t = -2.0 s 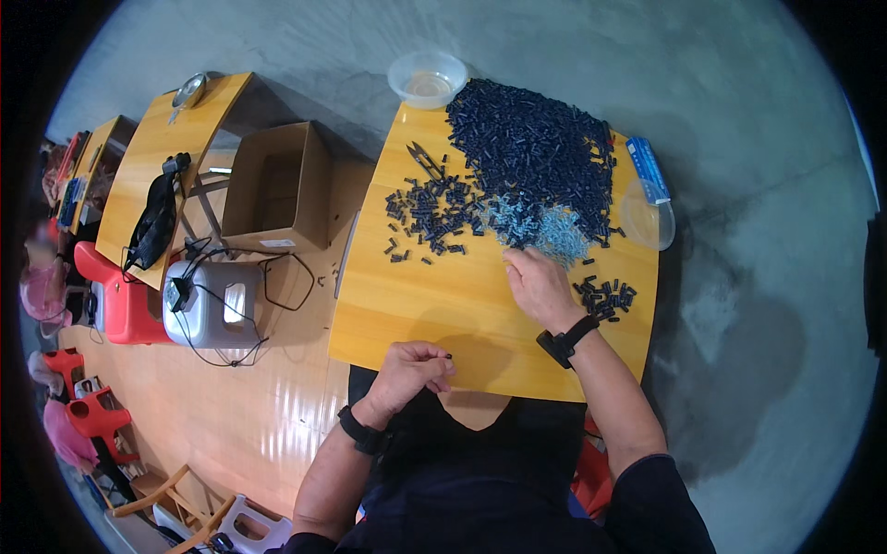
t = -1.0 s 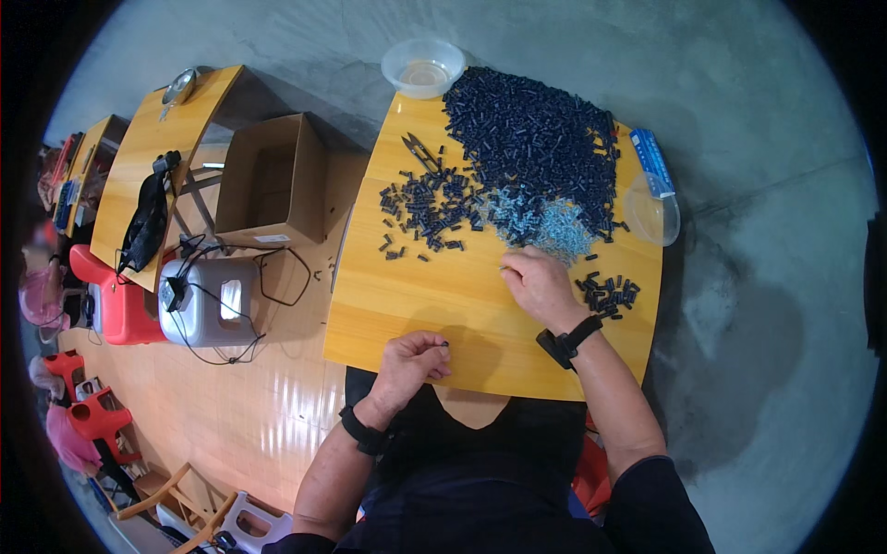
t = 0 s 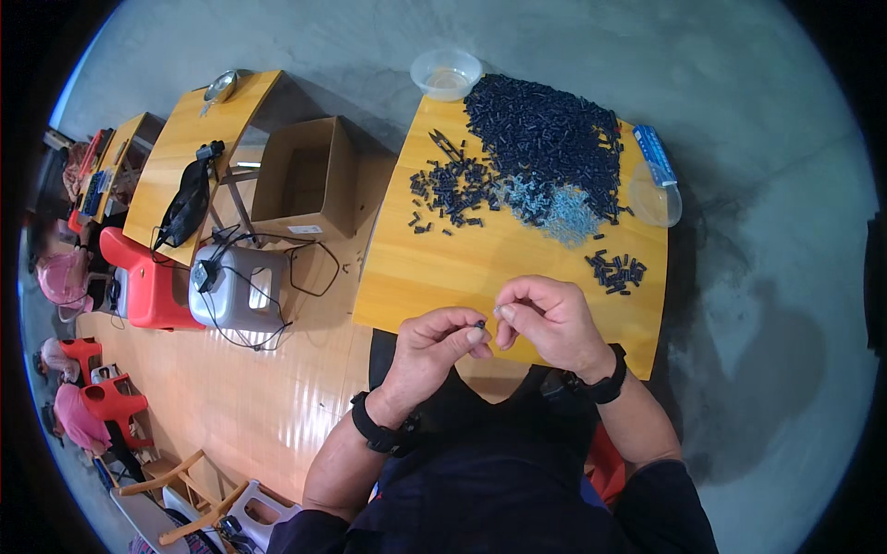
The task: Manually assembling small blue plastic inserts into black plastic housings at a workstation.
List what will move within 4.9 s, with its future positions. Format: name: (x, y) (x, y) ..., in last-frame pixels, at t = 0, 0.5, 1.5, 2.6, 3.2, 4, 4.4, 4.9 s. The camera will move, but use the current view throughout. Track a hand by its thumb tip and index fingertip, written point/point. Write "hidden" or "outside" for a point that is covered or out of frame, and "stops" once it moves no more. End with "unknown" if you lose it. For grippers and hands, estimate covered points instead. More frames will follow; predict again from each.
black plastic housing: (480, 324) (487, 332) (484, 323) (465, 313) (455, 304) (488, 322) stops
small blue insert: (499, 313) (495, 332) (485, 323) (466, 312) (456, 302) (489, 321) hidden hidden
black plastic sleeve: (446, 231) (446, 231) (446, 231) (446, 231) (466, 256) (506, 308) (492, 319) (488, 319)
left hand: (476, 332)/(483, 320) (483, 340)/(491, 331) (482, 327)/(489, 324) (461, 318)/(468, 314) (451, 310)/(457, 304) (482, 328)/(490, 325) stops
right hand: (507, 309)/(500, 315) (508, 330)/(501, 329) (498, 324)/(495, 321) (459, 245)/(462, 242) (463, 242)/(465, 242) (519, 310)/(510, 304) (507, 321)/(496, 314) (505, 319)/(495, 315)

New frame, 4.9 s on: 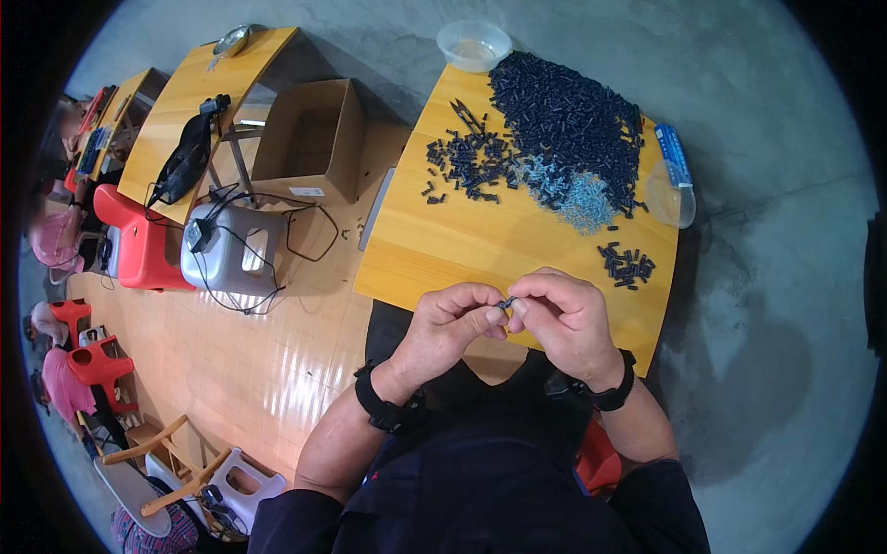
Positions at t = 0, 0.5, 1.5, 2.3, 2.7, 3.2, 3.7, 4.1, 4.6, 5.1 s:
black plastic housing: (500, 305) (500, 300) (512, 303) (532, 326) (521, 326) (519, 315) (522, 307) (525, 302) (522, 304) (521, 310)
black plastic sleeve: (509, 301) (506, 294) hidden (541, 330) (528, 329) (529, 312) (532, 303) (534, 295) (530, 300) (528, 305)
left hand: (497, 310)/(506, 307) (496, 306)/(506, 304) (512, 308)/(520, 311) (530, 335)/(540, 321) (523, 335)/(536, 324) (515, 324)/(526, 310) (519, 316)/(527, 305) (522, 314)/(528, 306) (523, 316)/(528, 305) (524, 324)/(535, 306)
right hand: (523, 302)/(514, 297) (522, 299)/(512, 293) (528, 302)/(518, 296) (552, 285)/(524, 352) (534, 310)/(526, 341) (536, 317)/(525, 306) (531, 304)/(524, 302) (561, 279)/(538, 300) (543, 270)/(524, 337) (532, 276)/(526, 336)

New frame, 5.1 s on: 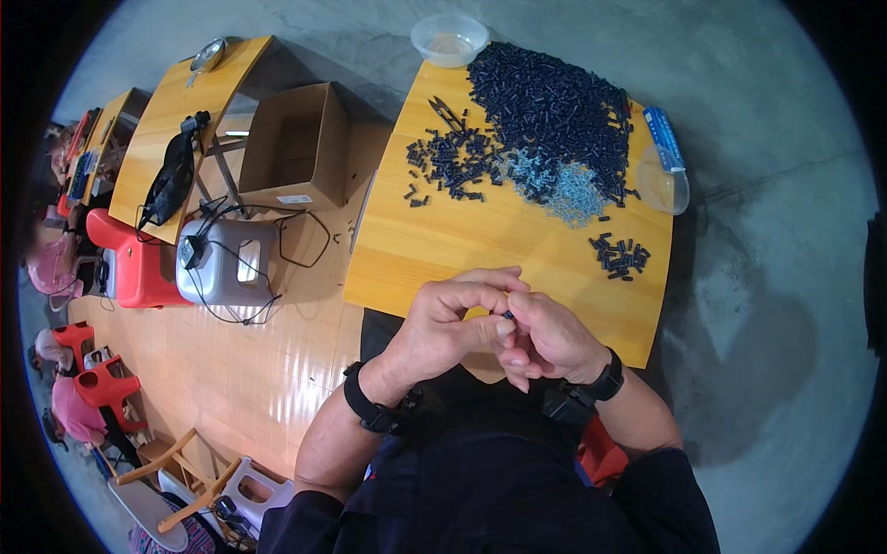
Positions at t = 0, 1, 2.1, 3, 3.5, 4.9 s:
left hand: (510, 330)/(522, 311) (500, 340)/(514, 331) (487, 333)/(494, 325) (443, 310)/(443, 297) (430, 273)/(432, 269) (435, 271)/(437, 273)
right hand: (516, 281)/(514, 342) (496, 307)/(498, 357) (509, 287)/(493, 352) (567, 277)/(578, 281) (606, 251)/(615, 249) (454, 188)/(457, 185)

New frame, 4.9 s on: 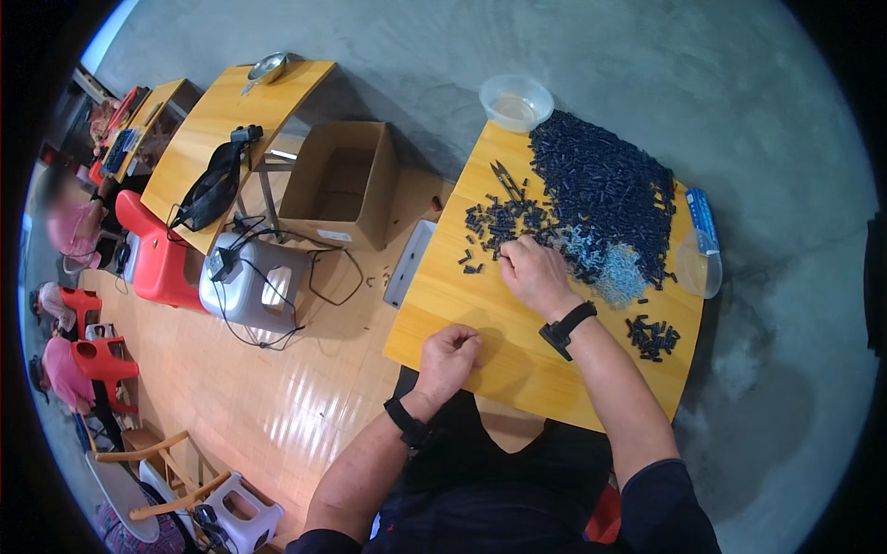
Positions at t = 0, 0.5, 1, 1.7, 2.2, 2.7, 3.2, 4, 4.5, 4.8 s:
black plastic housing: hidden (507, 311) (511, 364) (508, 366) (506, 366) (502, 362) (498, 361) (526, 379) stops
left hand: (477, 337)/(478, 339) (469, 336)/(471, 323) (507, 373)/(509, 363) (511, 389)/(511, 388) (505, 375)/(505, 372) (499, 368)/(502, 362) (495, 365)/(497, 363) (519, 386)/(528, 377) stops
right hand: (508, 259)/(510, 256) (519, 309)/(510, 309) (524, 360)/(512, 361) (522, 384)/(513, 387) (560, 330)/(558, 327) (591, 299)/(590, 293) (582, 304)/(584, 301) (559, 379)/(550, 378) (544, 385)/(537, 384) (542, 384)/(536, 381)

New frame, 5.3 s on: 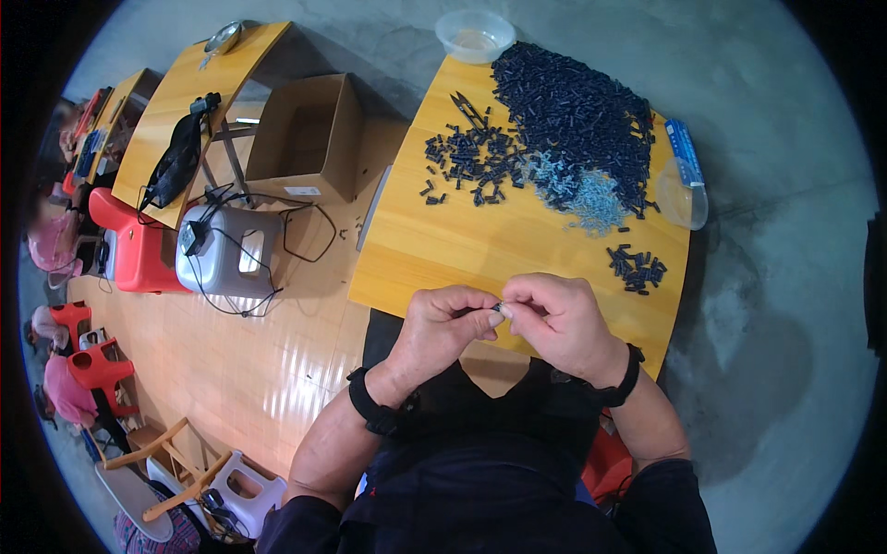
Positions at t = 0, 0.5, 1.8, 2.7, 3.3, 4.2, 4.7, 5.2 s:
black plastic housing: (496, 307) (498, 314) (473, 291) (475, 286) (498, 312) (502, 328) stops
small blue insert: (500, 306) hidden (474, 290) (477, 285) (500, 312) (504, 327) hidden hidden
black plastic sleeve: hidden hidden hidden (517, 239) (539, 299) (515, 326) (507, 325) (507, 323)
left hand: (498, 316)/(499, 310) (500, 320)/(501, 317) (471, 297)/(474, 292) (473, 296)/(477, 288) (497, 325)/(503, 312) (503, 339)/(512, 332) stops
right hand: (512, 307)/(509, 304) (512, 320)/(508, 314) (508, 202)/(511, 201) (523, 247)/(515, 236) (549, 304)/(543, 295) (527, 330)/(518, 322) (521, 326)/(510, 319) (521, 321)/(509, 315)

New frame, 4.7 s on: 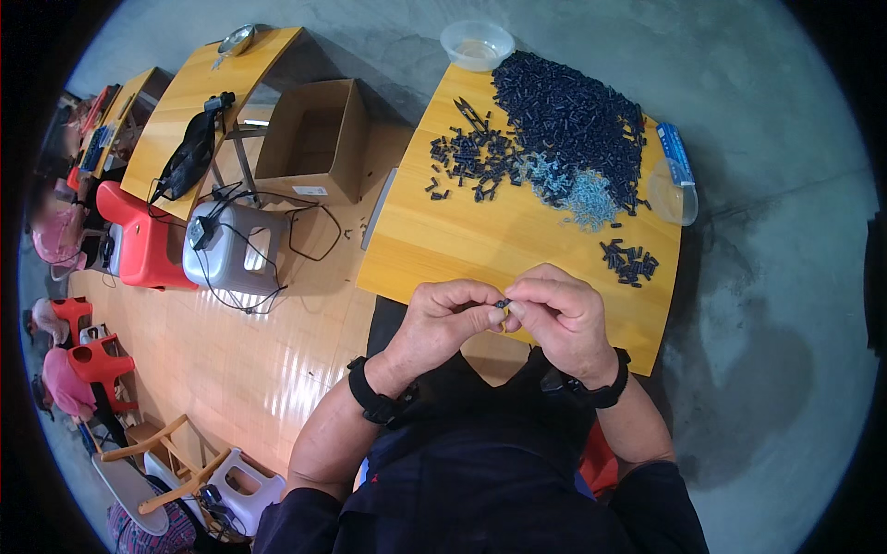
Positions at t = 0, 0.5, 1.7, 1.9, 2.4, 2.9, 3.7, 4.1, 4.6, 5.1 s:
black plastic housing: (500, 303) (500, 302) (503, 294) (502, 296) (501, 299) (499, 298) (501, 298) (501, 298) (501, 293) (510, 285)
black plastic sleeve: (506, 302) (506, 300) (506, 292) (507, 293) (507, 297) (504, 297) (511, 295) (505, 295) (509, 291) (516, 285)
left hand: (498, 312)/(506, 309) (500, 311)/(507, 307) (496, 305)/(498, 306) (497, 303)/(498, 304) (498, 308)/(502, 300) (497, 307)/(502, 303) (500, 304)/(504, 301) (501, 305)/(503, 300) (501, 299)/(501, 297) (507, 295)/(511, 289)
right hand: (519, 304)/(509, 296) (519, 299)/(508, 292) (515, 295)/(510, 289) (513, 291)/(508, 291) (516, 289)/(512, 295) (516, 286)/(512, 296) (521, 286)/(520, 295) (514, 286)/(514, 295) (517, 280)/(513, 288) (527, 273)/(516, 273)

